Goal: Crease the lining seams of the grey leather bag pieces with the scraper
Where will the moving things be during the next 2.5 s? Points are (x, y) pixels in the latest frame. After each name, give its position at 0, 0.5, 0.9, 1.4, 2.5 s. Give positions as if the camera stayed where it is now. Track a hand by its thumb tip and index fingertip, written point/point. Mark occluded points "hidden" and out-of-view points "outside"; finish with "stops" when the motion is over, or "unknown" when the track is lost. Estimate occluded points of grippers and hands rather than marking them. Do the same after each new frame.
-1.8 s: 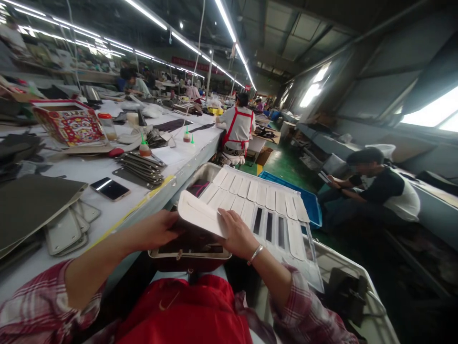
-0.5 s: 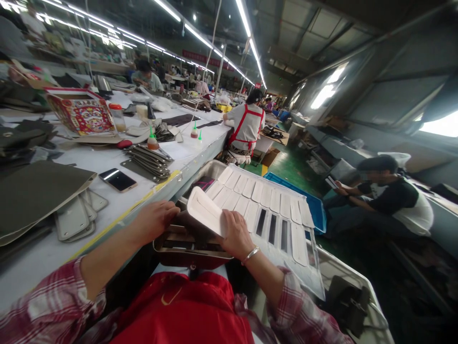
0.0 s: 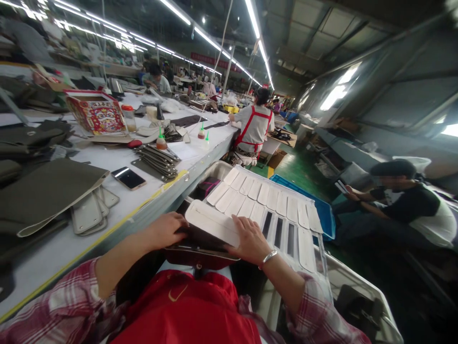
white oblong lining panel: (212, 223) (194, 236) (193, 243) (203, 245) (202, 243)
right hand: (226, 247)/(231, 215) (211, 255)/(205, 228) (212, 260)/(203, 233) (224, 238)/(221, 230) unknown

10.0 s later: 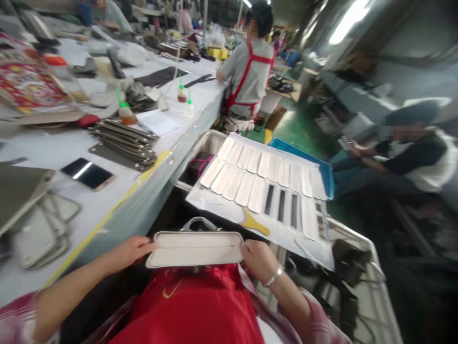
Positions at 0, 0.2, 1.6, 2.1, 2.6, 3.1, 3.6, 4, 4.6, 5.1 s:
grey leather bag: (197, 267) (200, 268) (192, 234) (192, 235) (197, 265) (200, 265) (198, 230) (200, 267) (202, 273) (201, 271)
right hand: (245, 245)/(246, 260) (245, 247)/(245, 259) (244, 241)/(243, 254) (237, 245)/(245, 253) (237, 245)/(243, 255) (234, 243)/(245, 253) (237, 243)/(244, 250) (237, 239)/(236, 230) (235, 240)/(235, 242) (235, 239)/(233, 240)

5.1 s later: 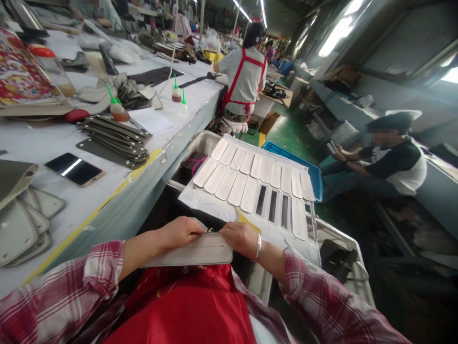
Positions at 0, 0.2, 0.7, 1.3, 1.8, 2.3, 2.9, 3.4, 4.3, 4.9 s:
white oblong lining panel: (190, 251) (190, 249) (186, 250) (190, 250) (190, 251) (187, 250) (184, 250) (178, 249) (179, 247) (183, 256)
grey leather bag: (188, 268) (187, 267) (185, 267) (190, 263) (192, 260) (188, 260) (189, 233) (179, 233) (171, 231) (182, 273)
left hand: (201, 237)/(210, 238) (199, 235)/(209, 236) (184, 236)/(197, 234) (196, 239)/(209, 236) (197, 237)/(210, 235) (199, 241)/(208, 235) (174, 238)/(189, 235) (166, 239)/(183, 234) (145, 237)/(158, 234) (174, 238)/(180, 240)
right hand: (223, 234)/(221, 236) (222, 233)/(221, 236) (220, 233)/(221, 235) (222, 233)/(219, 234) (222, 234)/(216, 232) (217, 238)/(219, 239) (205, 234)/(212, 230) (185, 233)/(192, 230) (173, 232)/(181, 228) (209, 237)/(206, 238)

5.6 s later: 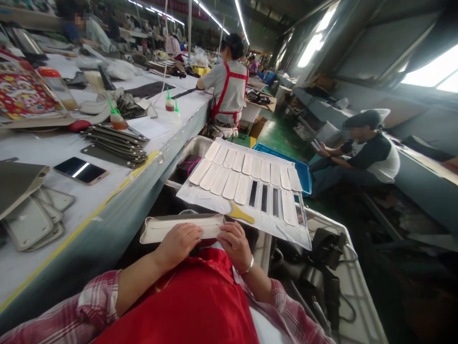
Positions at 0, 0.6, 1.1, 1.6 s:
grey leather bag: (193, 241) (184, 238) (183, 237) (183, 233)
left hand: (199, 239)/(203, 238) (201, 232)/(202, 236) (200, 231)/(199, 233) (199, 226)/(199, 227)
right hand: (220, 238)/(217, 238) (220, 234)/(220, 232) (213, 232)/(209, 244) (207, 225)/(204, 238)

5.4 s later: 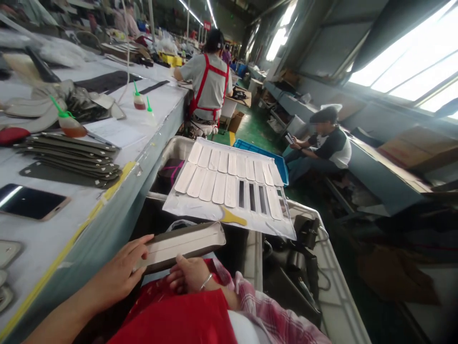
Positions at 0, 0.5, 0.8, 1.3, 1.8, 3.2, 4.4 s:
white oblong lining panel: (180, 247) (193, 249) (191, 250) (191, 254) (187, 249) (186, 252) (185, 247)
grey leather bag: (179, 257) (192, 263) (191, 263) (192, 266) (188, 250) (189, 259) (184, 243)
yellow scraper: (233, 218) (233, 218) (233, 218) (233, 218) (232, 217) (228, 234) (226, 233)
left hand: (142, 266)/(147, 261) (199, 244)/(205, 231) (209, 236)/(214, 227) (208, 238)/(215, 231) (218, 262)/(213, 228) (216, 230)/(221, 219) (214, 233)/(223, 221)
right hand: (178, 253)/(173, 271) (215, 248)/(215, 263) (216, 249)/(217, 260) (223, 262)/(225, 271) (237, 222)/(238, 213) (220, 221)/(223, 225) (212, 221)/(218, 225)

